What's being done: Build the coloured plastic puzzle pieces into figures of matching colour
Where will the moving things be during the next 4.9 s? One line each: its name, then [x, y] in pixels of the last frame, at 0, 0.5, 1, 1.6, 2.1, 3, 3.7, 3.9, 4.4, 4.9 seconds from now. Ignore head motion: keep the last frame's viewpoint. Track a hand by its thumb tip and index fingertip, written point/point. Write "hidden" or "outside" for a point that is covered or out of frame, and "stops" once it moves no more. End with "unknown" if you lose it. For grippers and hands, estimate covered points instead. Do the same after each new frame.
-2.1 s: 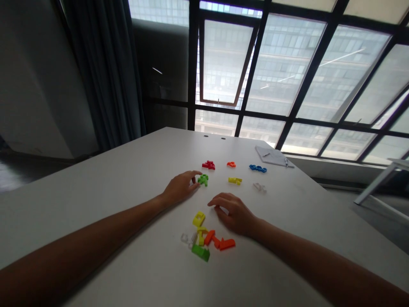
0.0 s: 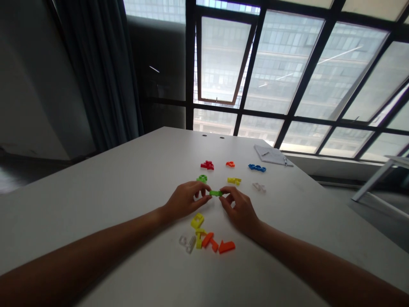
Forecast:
green plastic puzzle piece: [215, 194] [215, 193] [214, 190] [201, 185] stops
yellow square plastic puzzle piece: [197, 221] [197, 221] [197, 221] [197, 221] [204, 219] [214, 198] [214, 197] [214, 198] [234, 183] [231, 185]
left hand: [211, 198]/[210, 193] [211, 198]/[210, 193] [209, 193]/[208, 188] [198, 187]/[193, 185] [205, 200]/[203, 202] [211, 204]/[212, 195] [210, 204]/[209, 194] [210, 205]/[210, 194] [208, 200]/[211, 189] [207, 202]/[212, 196]
right hand: [222, 199]/[220, 193] [221, 198]/[220, 193] [221, 198]/[220, 190] [219, 205]/[214, 203] [211, 222]/[202, 216] [218, 204]/[219, 193] [218, 204]/[219, 192] [219, 203]/[220, 191] [236, 187]/[236, 181] [237, 191]/[235, 180]

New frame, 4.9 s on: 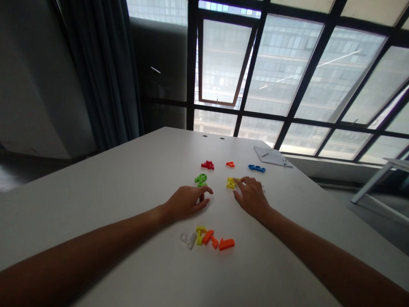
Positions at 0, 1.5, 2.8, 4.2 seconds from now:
yellow narrow plastic puzzle piece: [200, 235] [215, 201] [216, 199] [243, 188]
right hand: [237, 190]/[235, 180] [221, 207]/[215, 202] [220, 206]/[219, 193] [242, 188]/[245, 180]

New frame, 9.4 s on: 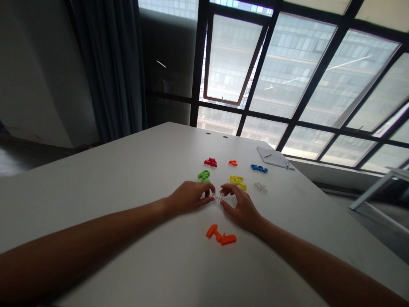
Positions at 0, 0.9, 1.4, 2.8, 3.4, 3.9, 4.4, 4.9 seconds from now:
white plastic puzzle piece: [217, 198] [217, 198] [219, 198] [261, 189] stops
orange L-shaped plastic puzzle piece: [228, 240] [228, 240] [228, 240] [228, 240] [228, 233] [222, 200] stops
left hand: [213, 198]/[213, 194] [212, 198]/[214, 194] [214, 198]/[215, 195] [214, 200]/[215, 199] [216, 201]/[218, 201] [216, 200]/[216, 197] stops
right hand: [223, 202]/[221, 188] [223, 202]/[221, 189] [224, 197]/[222, 186] [264, 194]/[265, 189] [230, 236]/[225, 233] [221, 206]/[223, 201] [225, 205]/[225, 196] [225, 206]/[224, 202]

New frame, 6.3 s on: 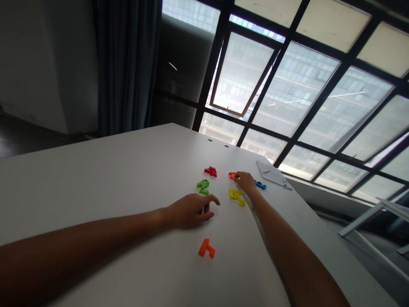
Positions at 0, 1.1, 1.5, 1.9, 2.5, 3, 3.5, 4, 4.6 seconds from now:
orange H-shaped plastic puzzle piece: [206, 248] [217, 221] [219, 217] [220, 216] [221, 215] [222, 210] [232, 178] [231, 178] [235, 181]
left hand: [211, 215]/[219, 207] [214, 212]/[215, 213] [213, 225]/[219, 211] [214, 223]/[220, 210] [214, 224]/[220, 210] [216, 219]/[222, 202] [221, 242]/[215, 235] [211, 249]/[204, 243] [198, 256]/[190, 247]
right hand: [237, 179]/[235, 179] [222, 227]/[223, 221] [225, 223]/[226, 219] [226, 223]/[228, 218] [227, 223]/[228, 218] [230, 216]/[230, 214] [237, 180]/[234, 179] [236, 178]/[233, 179] [228, 236]/[221, 232]

